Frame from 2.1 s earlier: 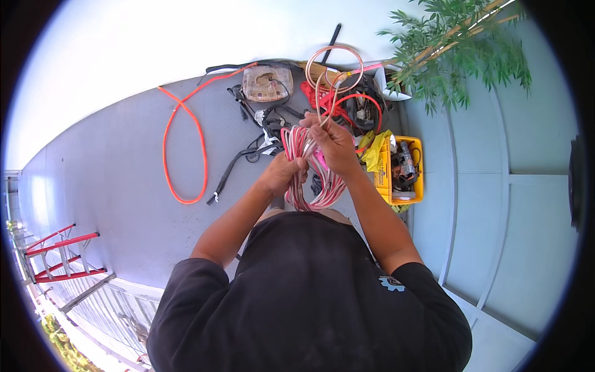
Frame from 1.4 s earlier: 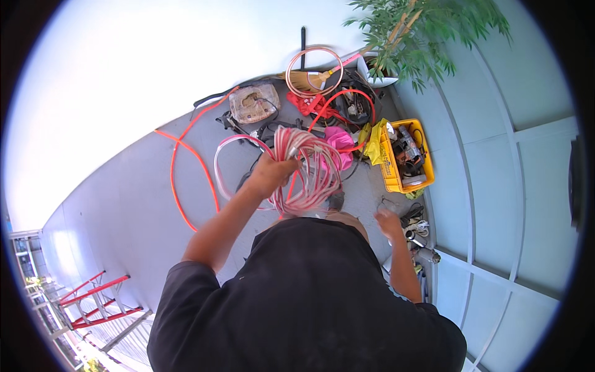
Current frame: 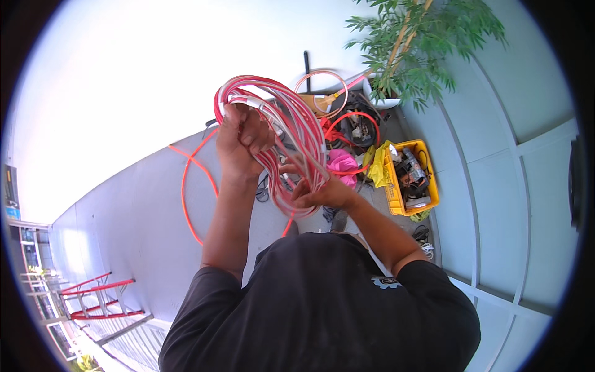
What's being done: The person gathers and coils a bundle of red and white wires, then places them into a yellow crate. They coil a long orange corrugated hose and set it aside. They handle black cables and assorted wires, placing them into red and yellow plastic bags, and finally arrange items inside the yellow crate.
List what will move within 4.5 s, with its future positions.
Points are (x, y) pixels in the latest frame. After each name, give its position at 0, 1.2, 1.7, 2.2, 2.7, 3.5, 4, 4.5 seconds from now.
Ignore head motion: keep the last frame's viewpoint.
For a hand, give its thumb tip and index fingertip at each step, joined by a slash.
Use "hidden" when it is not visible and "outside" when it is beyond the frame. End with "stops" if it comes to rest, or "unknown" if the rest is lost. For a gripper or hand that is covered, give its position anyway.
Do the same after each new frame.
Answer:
red and white wire bundle: (284, 135) (315, 170) (322, 156) (329, 150) (303, 135) (287, 208) (280, 142) (320, 197)
left hand: (219, 108)/(241, 122) (287, 125)/(286, 144) (329, 110)/(333, 120) (333, 174)/(308, 131) (318, 171)/(319, 168) (270, 226)/(270, 218) (262, 172)/(261, 159) (300, 195)/(306, 189)
right hand: (300, 203)/(286, 169) (315, 176)/(314, 157) (314, 171)/(308, 153) (324, 143)/(322, 145) (291, 134)/(295, 123) (316, 212)/(321, 201) (310, 179)/(310, 177) (340, 178)/(348, 173)

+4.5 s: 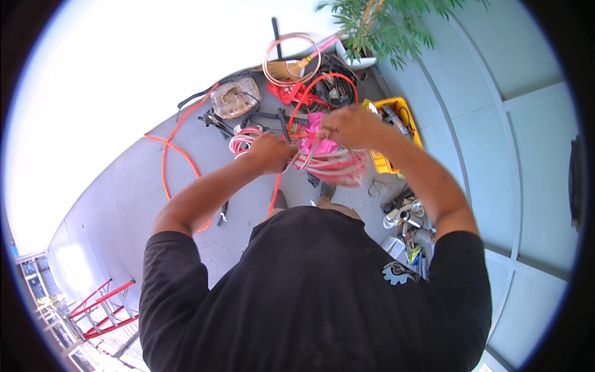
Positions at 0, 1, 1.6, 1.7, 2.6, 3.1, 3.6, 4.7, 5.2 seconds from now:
red and white wire bundle: (302, 160) (320, 188) (311, 112) (327, 120) (361, 157) (354, 125) (335, 117) (320, 134) (323, 110)
left hand: (282, 161)/(287, 154) (299, 172)/(306, 165) (305, 133)/(299, 114) (318, 140)/(317, 122) (328, 152)/(333, 138) (327, 148)/(323, 117) (321, 149)/(315, 109) (310, 156)/(307, 118) (329, 161)/(307, 106)
right hand: (322, 137)/(330, 131) (327, 145)/(328, 146) (321, 150)/(327, 153) (317, 149)/(323, 152) (366, 142)/(355, 143) (353, 113)/(344, 112) (351, 123)/(344, 134) (314, 141)/(326, 147) (323, 128)/(319, 121)

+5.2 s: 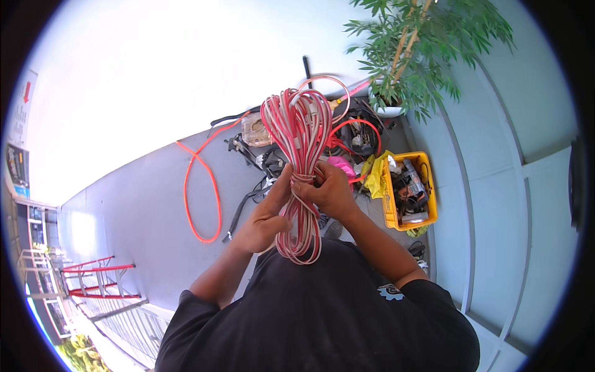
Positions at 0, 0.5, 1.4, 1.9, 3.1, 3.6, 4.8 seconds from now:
red and white wire bundle: (300, 167) (322, 184) (350, 157) (360, 157) (410, 184) (391, 199) (398, 193)
left hand: (293, 216)/(285, 162) (310, 235)/(336, 213) (300, 198)/(324, 196) (332, 170)/(330, 158) (402, 220)/(392, 214) (394, 229)/(390, 221) (393, 232)/(389, 229)
right hand: (297, 185)/(298, 176) (318, 225)/(314, 198) (307, 181)/(313, 180) (351, 155)/(346, 161) (399, 195)/(402, 194) (392, 206)/(393, 206) (389, 172)/(394, 171)

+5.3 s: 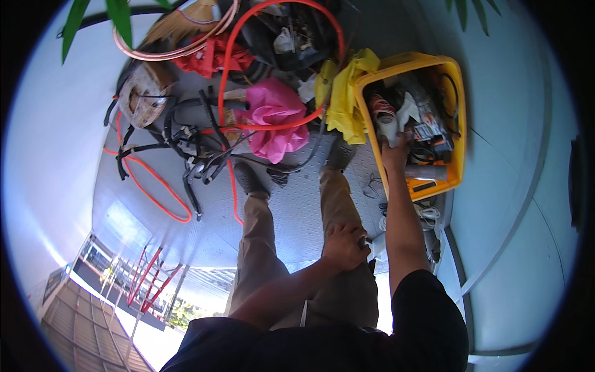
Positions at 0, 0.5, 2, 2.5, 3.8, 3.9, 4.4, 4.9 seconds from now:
orange corrugated hose: (251, 11) (251, 11) (296, 240) (171, 307) (110, 291) (119, 264) (131, 243) (158, 202)
orange corrugated hose: (186, 220) (186, 220) (186, 220) (186, 220) (186, 220) (186, 220) (186, 220) (213, 216)
left hand: (367, 249)/(364, 234) (367, 250)/(364, 237) (235, 253)/(230, 241) (164, 283)/(166, 283) (164, 285)/(157, 281) (153, 282)/(139, 275) (141, 250)/(140, 245) (91, 194)/(97, 187)
right hand: (382, 138)/(397, 133) (386, 129)/(400, 122) (284, 242)/(291, 226) (301, 321)/(303, 314) (135, 286)/(126, 277) (131, 288)/(123, 280) (111, 194)/(112, 189) (128, 146)/(131, 145)

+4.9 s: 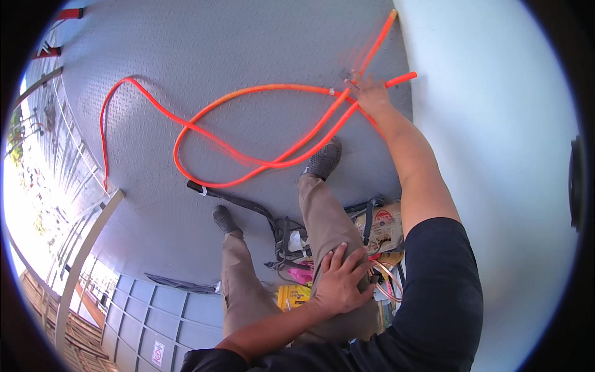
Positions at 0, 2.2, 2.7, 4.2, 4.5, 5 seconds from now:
orange corrugated hose: (232, 152) outside (207, 343) outside outside outside
orange corrugated hose: (200, 182) (383, 275) (258, 253) (239, 316) (223, 309) (213, 294)
left hand: (371, 286)/(369, 263) outside (226, 363)/(230, 356) outside outside outside

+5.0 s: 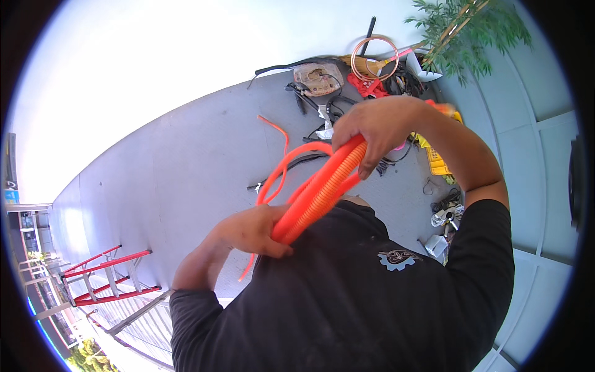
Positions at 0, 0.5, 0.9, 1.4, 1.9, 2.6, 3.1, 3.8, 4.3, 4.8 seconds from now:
orange corrugated hose: (311, 191) (264, 103) (257, 73) (303, 103) (317, 146) (334, 109) (327, 115) (317, 132) (306, 147) (313, 144)
orange corrugated hose: (325, 191) (319, 99) (233, 83) (282, 98) (309, 135) (325, 106) (329, 106) (316, 123) (310, 138) (301, 122)
left hand: (282, 250)/(295, 218) (283, 221)/(300, 200) (232, 137)/(224, 127) (290, 134)/(285, 113) (314, 141)/(316, 131) (320, 144)/(319, 127) (322, 142)/(322, 130) (315, 164)/(315, 153) (300, 177)/(301, 165) (303, 161)/(310, 140)
right hand: (367, 174)/(341, 158) (338, 15)/(332, 17) (366, 90)/(324, 106) (327, 104)/(326, 100) (333, 171)/(324, 162) (376, 142)/(391, 119) (355, 135)/(353, 120) (365, 60)/(369, 28) (333, 84)/(332, 87) (295, 80)/(305, 91)

